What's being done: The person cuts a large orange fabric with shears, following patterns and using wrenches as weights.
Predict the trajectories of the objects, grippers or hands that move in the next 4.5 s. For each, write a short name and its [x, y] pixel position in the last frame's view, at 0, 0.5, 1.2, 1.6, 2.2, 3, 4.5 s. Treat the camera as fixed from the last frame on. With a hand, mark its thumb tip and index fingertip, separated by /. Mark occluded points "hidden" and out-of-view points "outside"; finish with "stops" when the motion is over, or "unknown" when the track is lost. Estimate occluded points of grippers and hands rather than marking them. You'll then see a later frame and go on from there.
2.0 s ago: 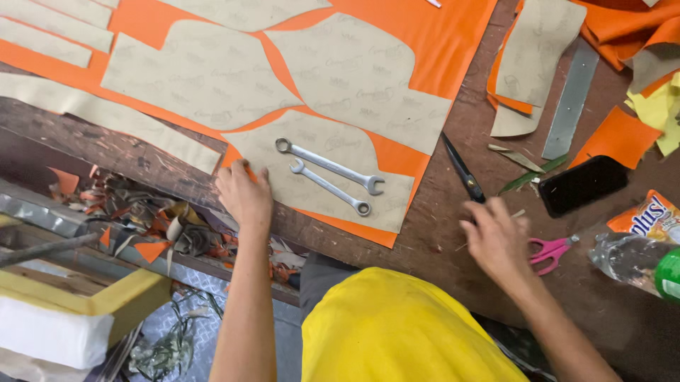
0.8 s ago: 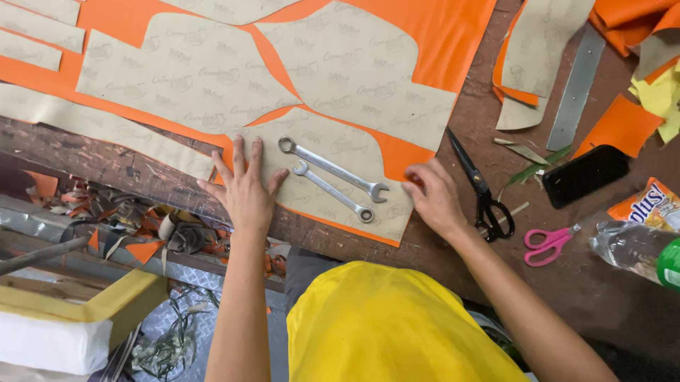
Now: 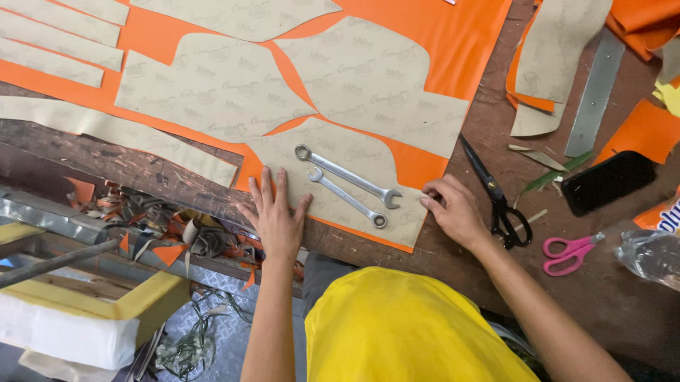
beige pointed pattern piece: [212, 87] [208, 93] [208, 101] [217, 96] stops
beige pointed pattern piece: [370, 83] [370, 83] [370, 83] [346, 81] [348, 78] [371, 84] [371, 84]
beige pointed pattern piece: [239, 14] [239, 14] [239, 14] [219, 12] outside outside outside
left hand: [310, 197]/[282, 171] [220, 141]/[196, 116] [224, 115]/[194, 89] [246, 53]/[229, 25] [245, 43]/[229, 15] [259, 154]/[257, 134] [317, 197]/[291, 162]
right hand: [423, 200]/[426, 191] [421, 188]/[426, 180] [419, 181]/[427, 176] [387, 152]/[398, 122] [387, 143]/[394, 117] [414, 175]/[416, 155] [425, 203]/[430, 184]

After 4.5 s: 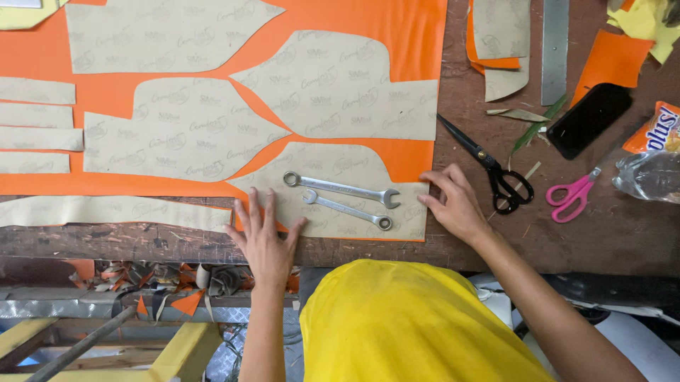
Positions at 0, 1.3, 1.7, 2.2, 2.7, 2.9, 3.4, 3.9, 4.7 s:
left hand: [306, 220]/[270, 190] [319, 227]/[287, 191] [329, 227]/[296, 192] [329, 225]/[297, 189] [314, 213]/[286, 183] [314, 213]/[286, 183] [250, 196]/[232, 178] [241, 184]/[238, 184] [241, 187]/[228, 174]
right hand: [420, 200]/[422, 178] [423, 238]/[425, 200] [422, 202]/[427, 179] [424, 194]/[427, 188] [428, 192]/[428, 172] [426, 190]/[428, 173] stops

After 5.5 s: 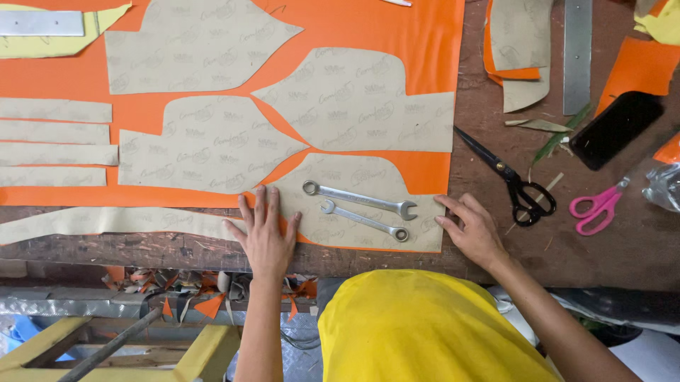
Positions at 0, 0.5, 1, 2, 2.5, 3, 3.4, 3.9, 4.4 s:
beige pointed pattern piece: [356, 202] [347, 212] stops
beige pointed pattern piece: [209, 145] [205, 152] [203, 149] [200, 159] [195, 164] stops
beige pointed pattern piece: [356, 103] [356, 103] [356, 103] [336, 111] [324, 108] [320, 104] [324, 105] [340, 113] [343, 112]
beige pointed pattern piece: [198, 45] [198, 45] [198, 45] [198, 45] [198, 45] [169, 70] [183, 70] stops
left hand: [297, 215]/[272, 189] [237, 182]/[229, 160] [235, 179]/[226, 157] [258, 179]/[231, 154] [244, 160]/[221, 135] [255, 110]/[230, 86] [241, 120]/[220, 96] [288, 187]/[274, 165] [372, 151]/[347, 121]
right hand: [438, 219]/[437, 198] [441, 217]/[439, 198] [440, 217]/[438, 198] [380, 156]/[378, 126] [355, 142]/[353, 110] [349, 138]/[346, 106] [374, 135]/[374, 105] [473, 161]/[477, 144] [495, 197]/[512, 173]

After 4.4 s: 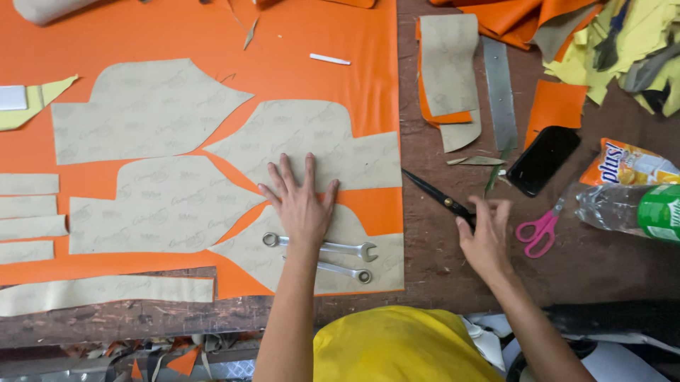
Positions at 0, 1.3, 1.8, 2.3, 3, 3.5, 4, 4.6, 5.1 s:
black tailor's shears: [457, 209] [455, 204] [454, 203] [454, 203] [460, 205] [462, 209] [475, 222] [514, 326] [501, 317]
beige pointed pattern piece: [303, 149] [302, 145] [302, 146] [358, 173] stops
beige pointed pattern piece: [147, 114] [147, 114] [147, 114] [147, 114] [157, 118] [160, 122] [160, 122] hidden hidden
left hand: [335, 184]/[309, 156] [338, 183]/[314, 152] [339, 184]/[315, 153] [320, 173]/[300, 147] [228, 154]/[228, 122] [192, 186]/[180, 157] [276, 304]/[265, 287] [388, 311]/[352, 295] [395, 315]/[362, 296]
right hand: [458, 221]/[471, 197] [474, 237]/[478, 215] [473, 239]/[477, 216] [477, 241]/[476, 215] [488, 250]/[482, 215] [483, 247]/[485, 218] [495, 262]/[496, 247] [566, 348]/[546, 344] [541, 335]/[523, 327]

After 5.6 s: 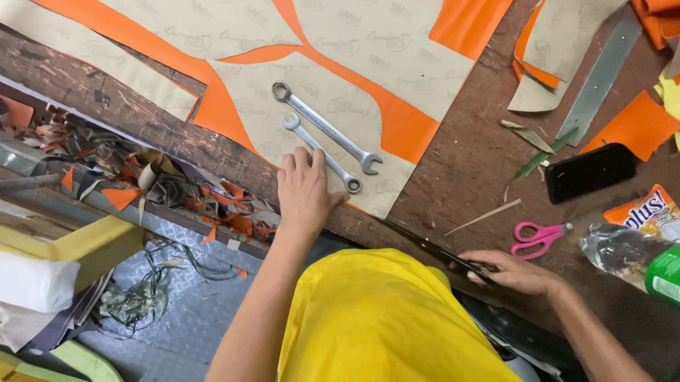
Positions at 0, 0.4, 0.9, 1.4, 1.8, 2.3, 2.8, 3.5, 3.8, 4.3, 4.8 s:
black tailor's shears: [437, 250] [435, 250] [423, 242] [413, 238] [417, 241] [400, 232] [391, 227] [380, 217] [369, 210] [357, 206] [346, 200]
left hand: [344, 199]/[319, 159] [343, 198]/[320, 160] [344, 198]/[320, 158] [338, 194]/[319, 158] [315, 187]/[301, 157] [313, 184]/[297, 149] [311, 184]/[297, 152] [285, 168]/[269, 141] [285, 167]/[270, 139] [271, 161]/[264, 141] [256, 150]/[255, 134]
right hand: [468, 277]/[455, 262] [467, 276]/[454, 261] [457, 270]/[443, 260] [448, 265]/[433, 260] [457, 269]/[438, 265] [438, 256]/[419, 253] [427, 250]/[411, 246] [412, 240]/[401, 238] [399, 232]/[388, 230] [388, 229]/[377, 226] [377, 224]/[368, 223]

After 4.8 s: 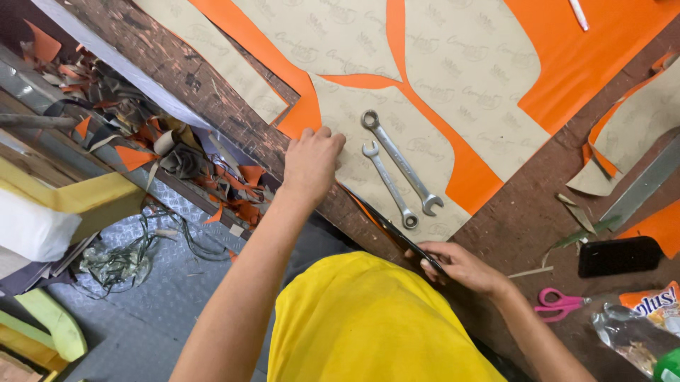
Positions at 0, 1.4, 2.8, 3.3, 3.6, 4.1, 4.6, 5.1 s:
black tailor's shears: [395, 233] [361, 235] [335, 204] [335, 199] [336, 193] [335, 192] [339, 189] [341, 191]
left hand: [332, 165]/[337, 151] [326, 131]/[335, 130] [327, 96]/[335, 97] [325, 80]/[328, 74] [318, 86]/[323, 75] [306, 62]/[309, 0] [316, 67]/[317, 2] [304, 60]/[306, 12]
right hand: [423, 266]/[411, 261] [375, 274]/[367, 265] [335, 247]/[325, 241] [337, 242]/[329, 233] [337, 236]/[330, 227] [345, 240]/[333, 223] [346, 232]/[334, 220] [350, 230]/[337, 224]

